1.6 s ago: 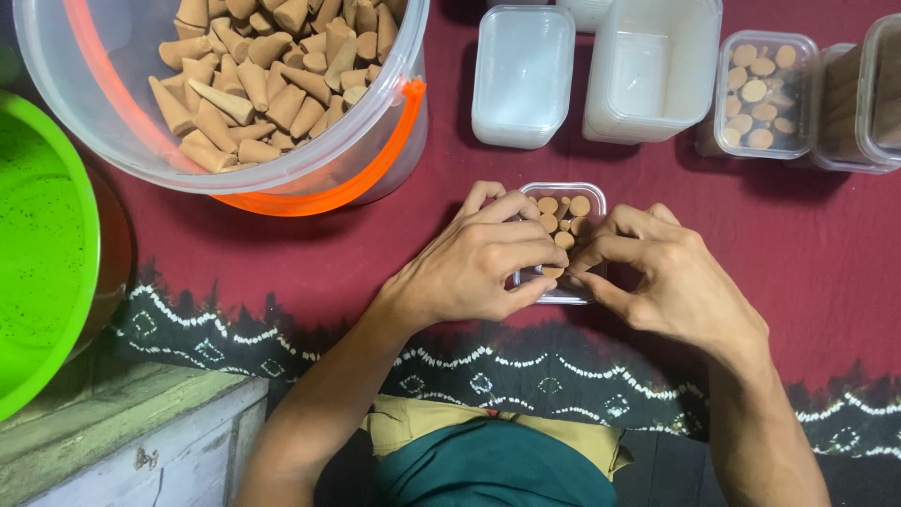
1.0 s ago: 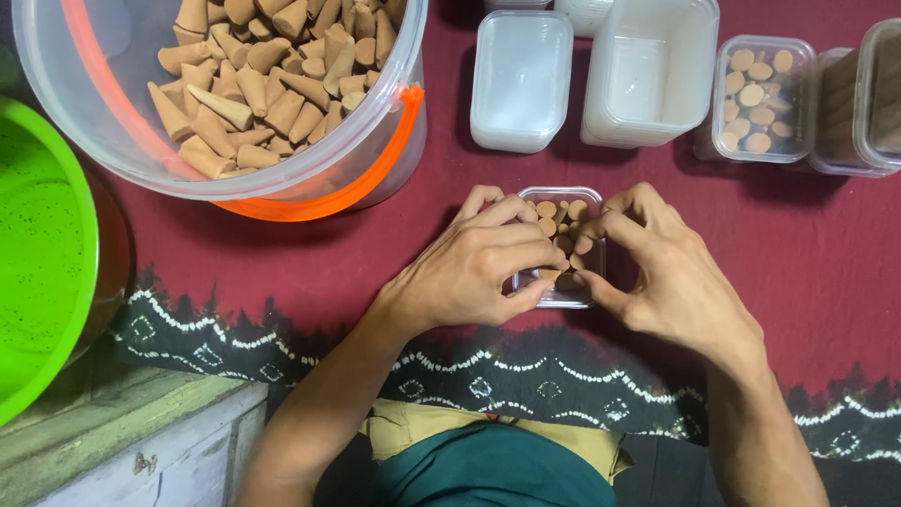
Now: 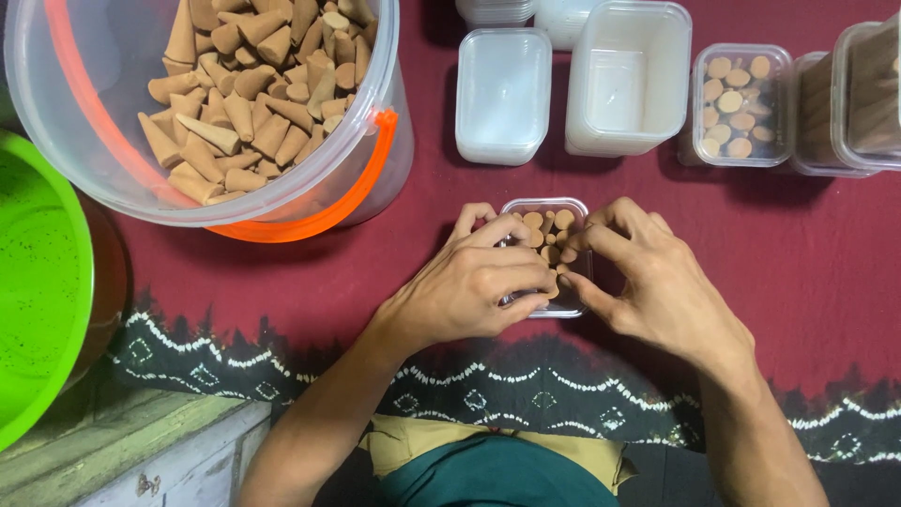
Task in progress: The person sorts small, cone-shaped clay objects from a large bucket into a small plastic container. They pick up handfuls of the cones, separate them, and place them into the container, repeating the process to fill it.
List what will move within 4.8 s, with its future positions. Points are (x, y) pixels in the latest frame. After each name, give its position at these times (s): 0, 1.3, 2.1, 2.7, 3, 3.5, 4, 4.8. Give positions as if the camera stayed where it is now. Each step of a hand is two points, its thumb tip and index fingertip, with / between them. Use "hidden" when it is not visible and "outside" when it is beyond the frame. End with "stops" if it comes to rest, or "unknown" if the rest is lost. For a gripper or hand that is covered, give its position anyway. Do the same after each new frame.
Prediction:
left hand: (551, 291)/(544, 290) (549, 282)/(538, 287) (544, 296)/(548, 280) (546, 298)/(548, 279) (539, 304)/(534, 283) stops

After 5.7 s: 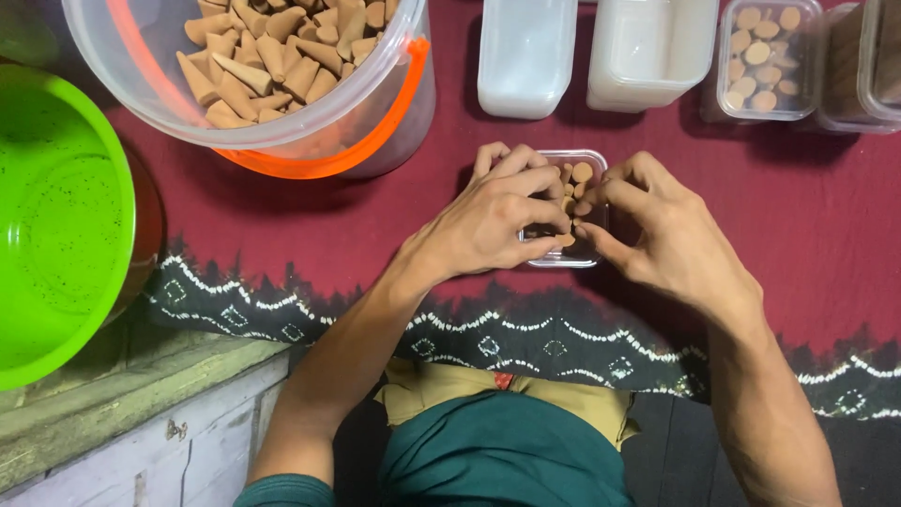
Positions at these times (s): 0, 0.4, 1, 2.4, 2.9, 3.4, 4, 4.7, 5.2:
bunch of small brown clay cones: (574, 193) (577, 191) (575, 193) (567, 199) (559, 195) (548, 197) (551, 197) (554, 199) (559, 205)
small brown clay cone: (566, 241) (568, 240) (564, 239) (541, 245) (541, 245) (533, 245) hidden hidden hidden
left hand: (568, 246)/(564, 229) (564, 246)/(565, 231) (566, 244)/(562, 230) (556, 224)/(547, 221) (539, 184)/(545, 179) (515, 158)/(533, 157) (519, 162)/(530, 163) (545, 245)/(540, 250) (550, 254)/(562, 254)
right hand: (580, 232)/(582, 206) (582, 232)/(585, 203) (583, 224)/(589, 200) (582, 229)/(579, 186) (573, 231)/(576, 201) (530, 288)/(531, 254) (537, 287)/(562, 252) (573, 257)/(580, 248) (594, 240)/(606, 237)

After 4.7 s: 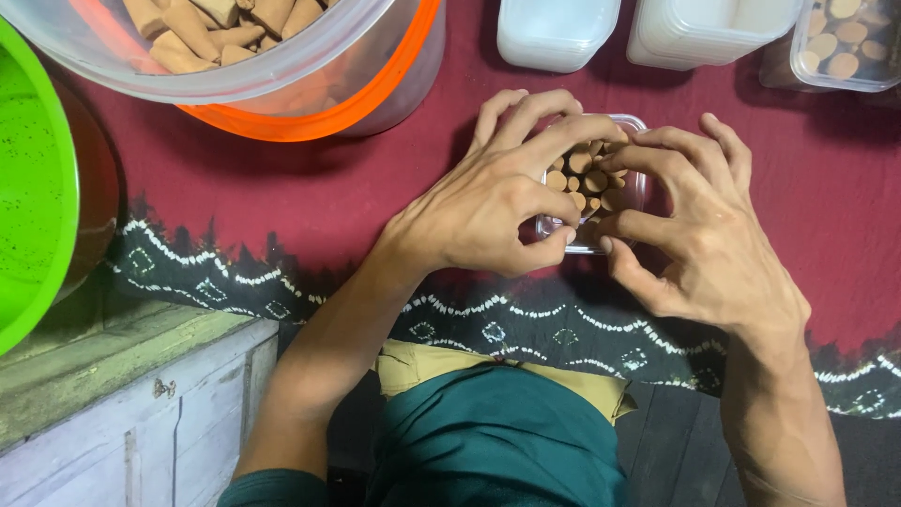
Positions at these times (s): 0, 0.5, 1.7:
left hand: (571, 231)/(563, 236) (575, 241)/(587, 240) (574, 234)/(570, 232)
right hand: (602, 247)/(609, 234) (629, 228)/(641, 223) (611, 245)/(619, 235)

